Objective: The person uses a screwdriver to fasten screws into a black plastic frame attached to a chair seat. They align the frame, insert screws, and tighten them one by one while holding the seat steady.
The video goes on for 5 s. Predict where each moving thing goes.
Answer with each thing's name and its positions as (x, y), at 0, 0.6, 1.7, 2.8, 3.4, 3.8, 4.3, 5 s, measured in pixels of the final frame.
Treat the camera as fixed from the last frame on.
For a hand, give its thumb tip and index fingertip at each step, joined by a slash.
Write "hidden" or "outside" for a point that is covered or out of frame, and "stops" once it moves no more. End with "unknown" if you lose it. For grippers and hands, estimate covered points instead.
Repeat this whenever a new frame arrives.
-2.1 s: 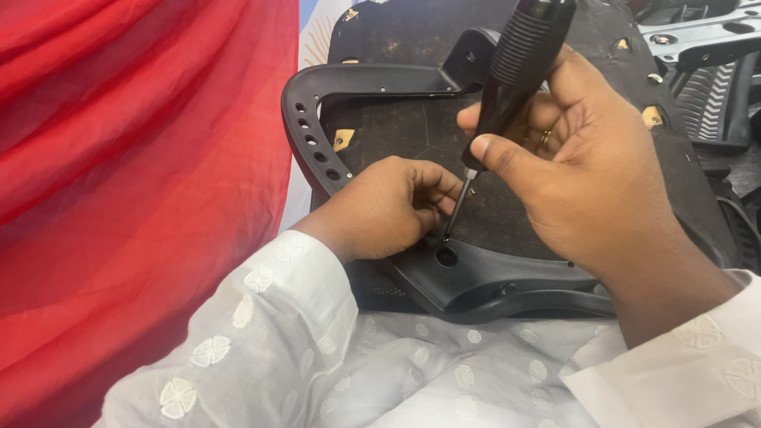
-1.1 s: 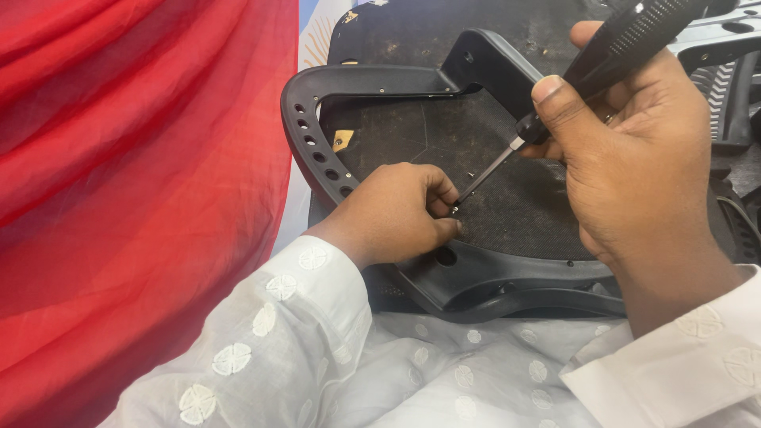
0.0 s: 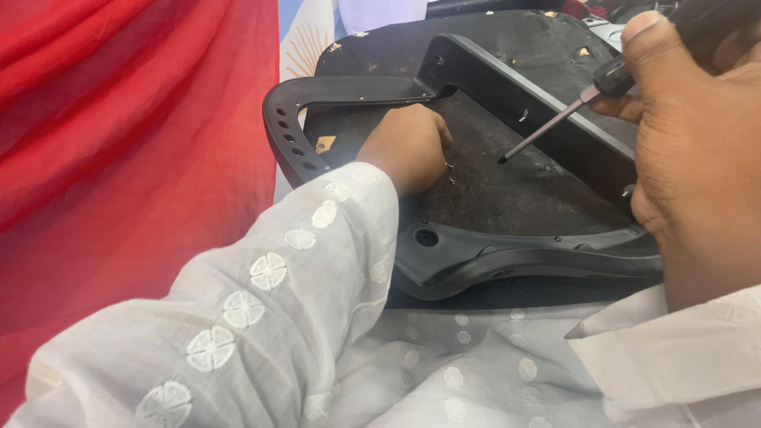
black-handled screwdriver: (642, 62) (675, 60) (516, 83) (426, 56) (412, 45) (409, 51) (420, 52) (417, 58)
black chair seat with attached plastic frame: (499, 172) (481, 174) (476, 175) (472, 175) (467, 180) stops
left hand: (430, 157)/(448, 147) (361, 287)/(361, 205) (421, 255)/(364, 186) (392, 162)/(394, 159) (397, 156)/(396, 165) (396, 158)/(393, 167) (386, 156)/(395, 163) (385, 159)/(400, 157)
right hand: (647, 20)/(675, 8) (688, 68)/(652, 85) (534, 49)/(515, 51) (390, 25)/(417, 3) (385, 8)/(412, 2) outside outside/(456, 7) outside

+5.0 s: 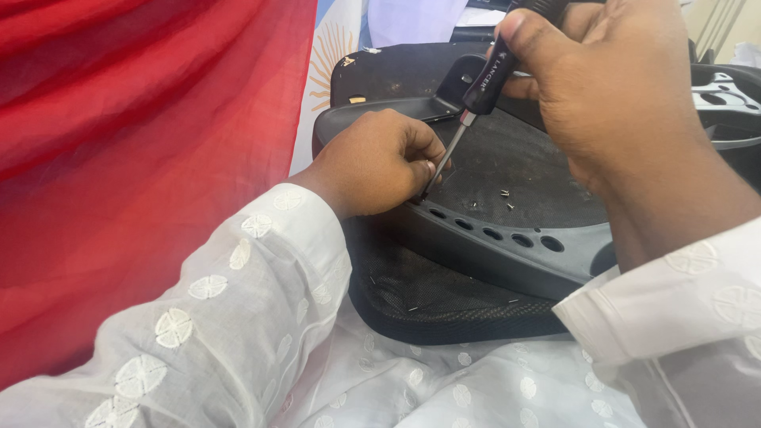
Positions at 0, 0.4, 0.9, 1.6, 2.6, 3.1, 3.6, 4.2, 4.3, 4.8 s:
left hand: (428, 168)/(441, 169) (438, 178)/(440, 178) (439, 178)/(436, 181) (438, 183)/(435, 181) (438, 184)/(430, 185) (441, 185)/(428, 187) (441, 186)/(422, 192) (446, 185)/(423, 187) (446, 187)/(423, 186) (447, 192)/(421, 190)
right hand: (511, 15)/outside (500, 25)/(543, 8) (510, 9)/(544, 23) unknown

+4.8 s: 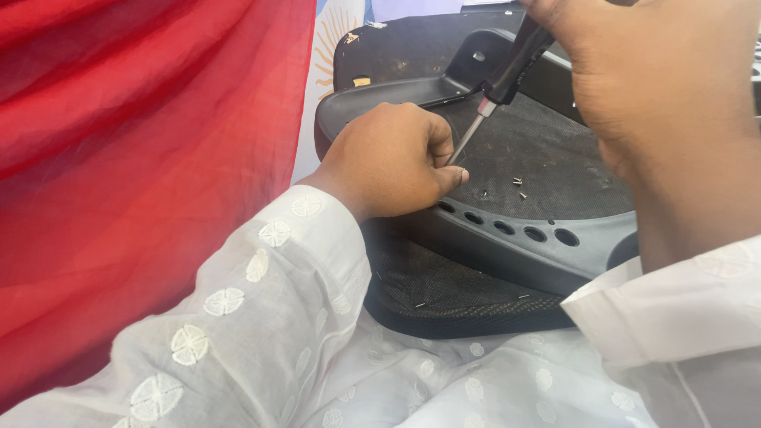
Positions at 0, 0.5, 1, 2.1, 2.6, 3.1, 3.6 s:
black-handled screwdriver: (515, 64) (509, 66) (507, 64) (504, 62) (504, 56) (501, 53) (502, 47)
left hand: (460, 179)/(432, 178) (456, 178)/(429, 177) (442, 174)/(440, 174) (449, 174)/(427, 180) (454, 174)/(433, 183) (449, 177)/(430, 181) (452, 172)/(427, 180)

